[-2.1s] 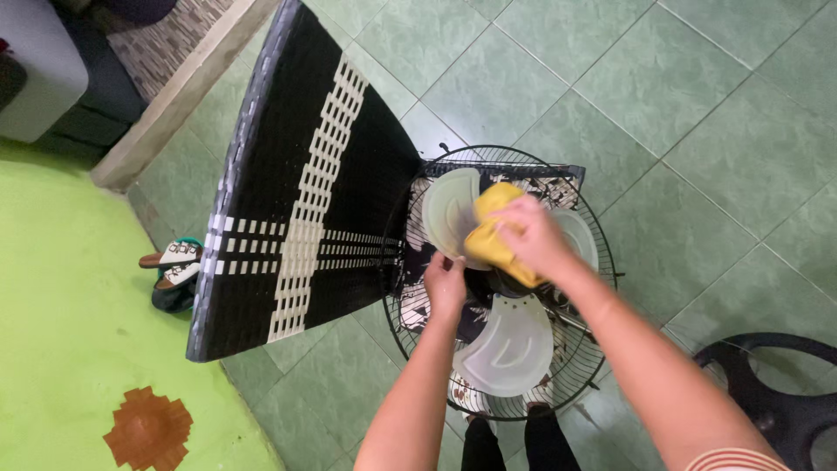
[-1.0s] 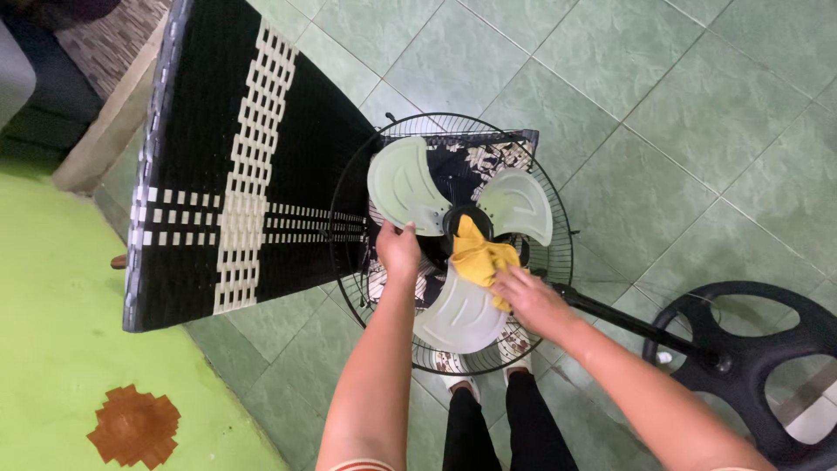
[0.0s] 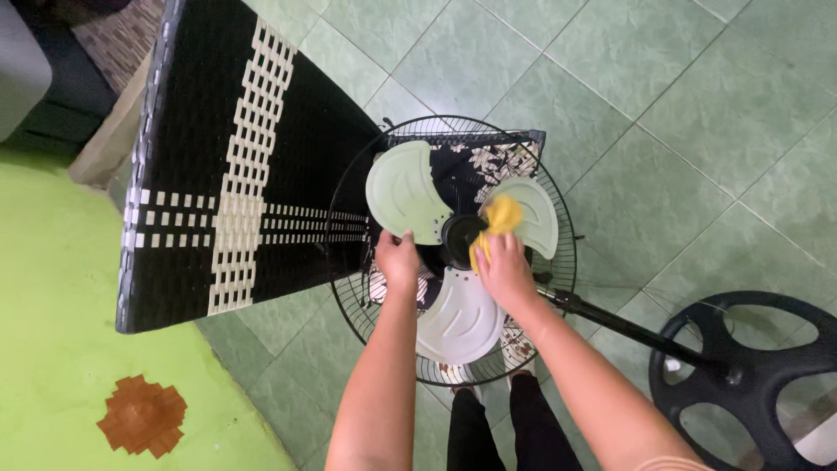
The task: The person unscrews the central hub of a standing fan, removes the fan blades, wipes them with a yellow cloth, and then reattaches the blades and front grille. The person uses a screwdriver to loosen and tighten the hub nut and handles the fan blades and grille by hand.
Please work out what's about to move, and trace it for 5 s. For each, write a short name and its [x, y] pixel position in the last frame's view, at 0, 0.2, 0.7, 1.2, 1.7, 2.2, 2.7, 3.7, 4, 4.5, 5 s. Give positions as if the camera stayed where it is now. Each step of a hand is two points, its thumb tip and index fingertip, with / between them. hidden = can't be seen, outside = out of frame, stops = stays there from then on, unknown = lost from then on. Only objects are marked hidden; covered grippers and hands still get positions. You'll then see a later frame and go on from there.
yellow cloth: [497, 222] [503, 275] [512, 198] [546, 250] [541, 310] [466, 314] [488, 274] [440, 353] [487, 352] outside outside
black standing fan with pale blades: [463, 241] [467, 242] [466, 231] [467, 235] [480, 219] [497, 259] stops
left hand: [409, 231]/[404, 230] [410, 229]/[405, 228] [408, 227]/[403, 220] [410, 220]/[407, 219] [425, 218]/[420, 217] [477, 313]/[485, 298] [399, 326]/[391, 302] [407, 294]/[404, 265] [448, 295]/[445, 266] outside outside
right hand: [476, 253]/[485, 236] [489, 288]/[493, 274] [485, 202]/[488, 176] [539, 249]/[551, 225] [538, 284]/[545, 274] [460, 310]/[465, 297] [483, 270]/[495, 249] [437, 338]/[435, 323] [505, 331]/[503, 305] outside unknown

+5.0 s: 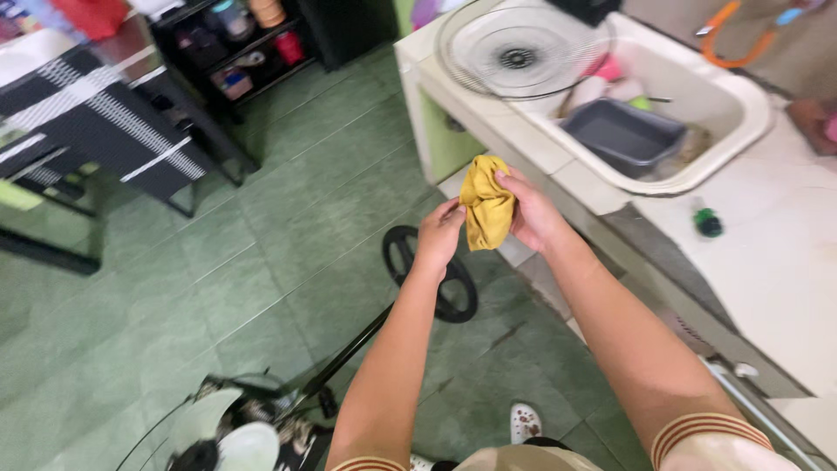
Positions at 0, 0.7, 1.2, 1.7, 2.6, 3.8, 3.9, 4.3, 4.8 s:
yellow cloth: [487, 203] [634, 132] [651, 141] [651, 141] [651, 141] [651, 141] [651, 141] hidden hidden
black wire front fan grille: [521, 52] [521, 52] [521, 52] [523, 57] [547, 7] [446, 94] [411, 112] [320, 241] [292, 413]
left hand: [463, 208]/[464, 199] [551, 126]/[548, 125] [534, 104]/[529, 88] [534, 110]/[531, 97] outside [378, 100]/[393, 109] [351, 134]/[368, 141] [262, 348]/[286, 342] outside
right hand: [499, 172]/[483, 164] [626, 131]/[634, 123] [605, 116]/[607, 111] [604, 103]/[602, 100] [616, 66]/[609, 62] [544, 115]/[542, 118] [520, 120]/[513, 130] [418, 190]/[420, 207] [362, 333]/[368, 314]

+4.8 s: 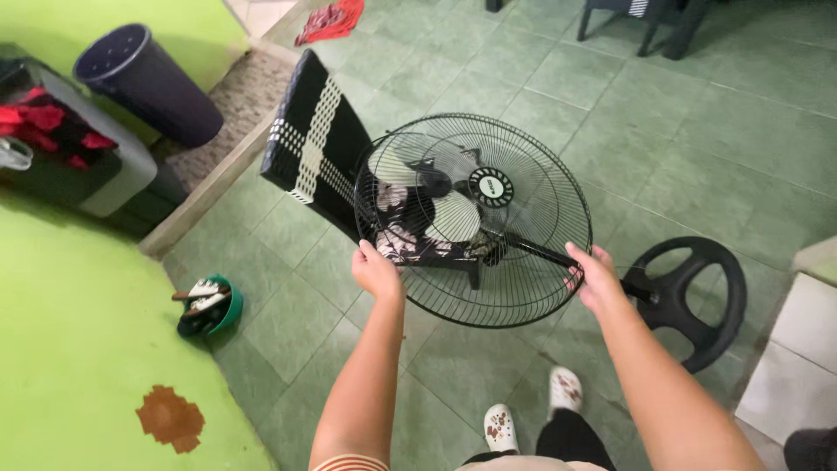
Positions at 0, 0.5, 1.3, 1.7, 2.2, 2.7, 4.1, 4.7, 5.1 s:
black wire front fan grille: [479, 212] [454, 218] [443, 197] [447, 193] [450, 181] [448, 181] [442, 188] stops
left hand: [361, 239]/[379, 253] [358, 248]/[369, 260] [357, 227]/[371, 241] [363, 225]/[374, 240] [366, 206]/[368, 220] [365, 206]/[363, 219] [408, 229]/[409, 210] [441, 220]/[423, 195] [449, 227]/[449, 202]
right hand: [571, 246]/[591, 246] [534, 258]/[554, 257] [511, 244]/[524, 245] [511, 244]/[523, 245] [509, 244]/[522, 247] [508, 250]/[523, 250] [504, 254]/[517, 251] [502, 258]/[513, 252] [498, 259]/[510, 248]

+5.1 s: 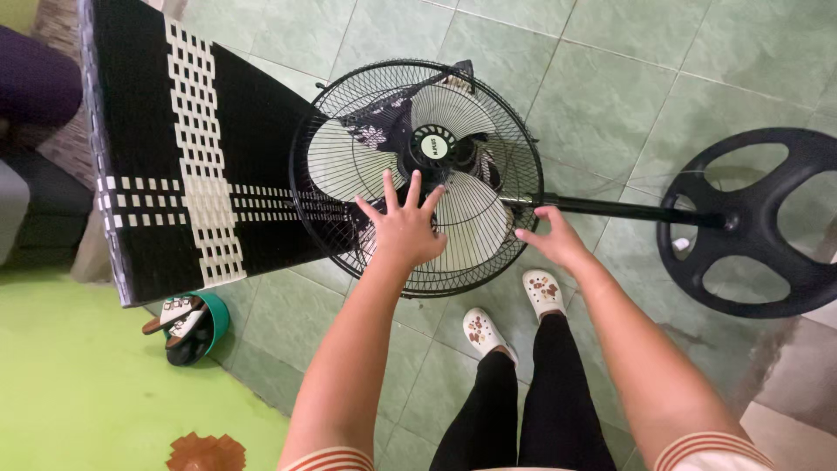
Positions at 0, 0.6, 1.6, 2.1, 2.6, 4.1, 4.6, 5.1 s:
black wire front fan grille: [421, 170] [406, 190] [388, 227] [392, 224] [395, 214] [395, 200] [433, 181] [468, 187]
left hand: [437, 240]/[440, 189] [453, 225]/[426, 200] [474, 203]/[443, 160] [477, 195]/[452, 149] [478, 198]/[454, 150] [479, 196]/[466, 144] [463, 187]/[442, 137] [448, 196]/[428, 137]
right hand: [517, 233]/[537, 209] [526, 196]/[536, 185] [529, 203]/[523, 194] [531, 199]/[524, 189] [527, 183]/[528, 178] [460, 64]/[471, 61] [419, 52]/[415, 36] [427, 43]/[421, 40]

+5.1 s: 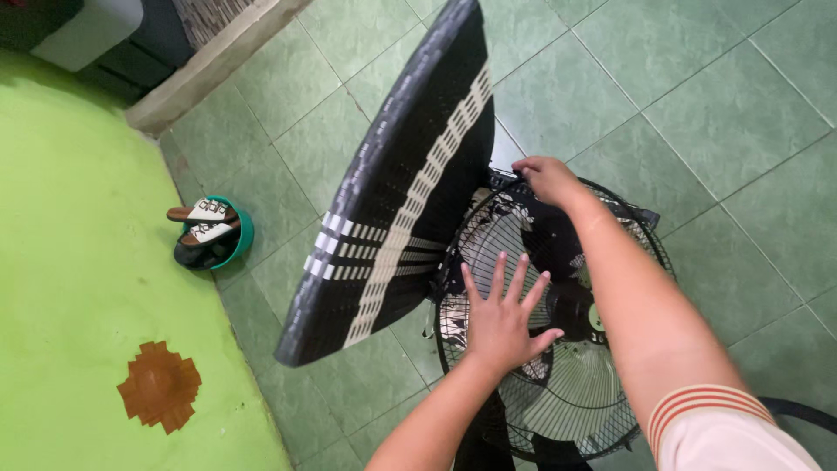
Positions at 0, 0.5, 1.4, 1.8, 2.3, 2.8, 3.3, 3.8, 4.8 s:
left hand: [559, 335]/[544, 272] [549, 313]/[528, 271] [553, 292]/[514, 233] [553, 287]/[514, 231] [510, 266]/[492, 230] [435, 301]/[438, 280] [470, 318]/[446, 282] [477, 321]/[443, 279] [508, 326]/[454, 285]
right hand: [522, 171]/[513, 166] [559, 195]/[534, 182] [524, 173]/[520, 174] [524, 167]/[519, 171] [519, 242]/[518, 216] [499, 297]/[506, 256] [498, 296]/[505, 257] [496, 291]/[501, 253] [452, 284]/[470, 250]

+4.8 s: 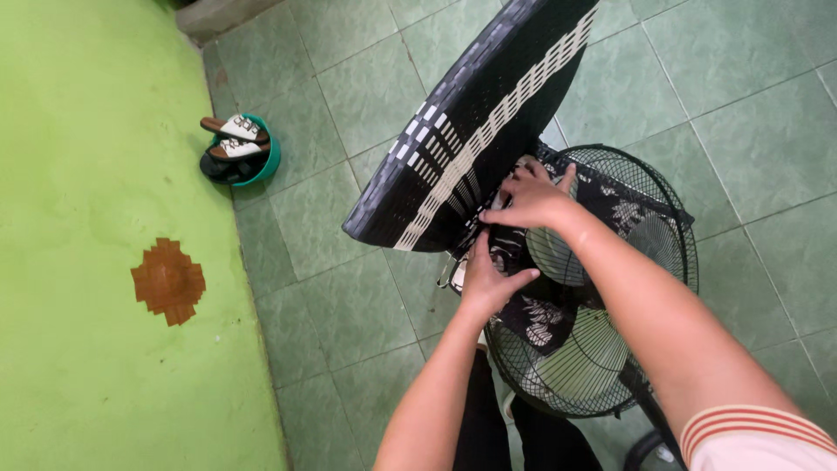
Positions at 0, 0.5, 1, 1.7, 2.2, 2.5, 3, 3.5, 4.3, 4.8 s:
black wire front fan grille: [595, 281] [596, 281] [605, 283] [628, 274] [637, 261] [642, 245] [613, 205] [619, 203] [595, 254] [551, 265]
black standing fan with pale blades: [599, 279] [599, 279] [599, 279] [599, 273] [611, 269] [607, 256] [595, 218] [611, 213] [598, 252] [554, 271]
left hand: [535, 274]/[485, 225] [532, 270]/[485, 223] [530, 271]/[486, 219] [471, 221]/[494, 220] [480, 224]/[501, 209] [470, 213]/[495, 200] [453, 165]/[477, 163] [470, 160]/[487, 155] [449, 258]/[469, 252] [459, 325]/[463, 315]
right hand: [485, 222]/[505, 195] [490, 217]/[495, 195] [493, 207]/[498, 190] [512, 202]/[510, 186] [516, 191]/[512, 183] [589, 170]/[586, 158] [658, 192]/[668, 199] [666, 188]/[671, 196] [599, 214]/[620, 187] [492, 300]/[508, 257]

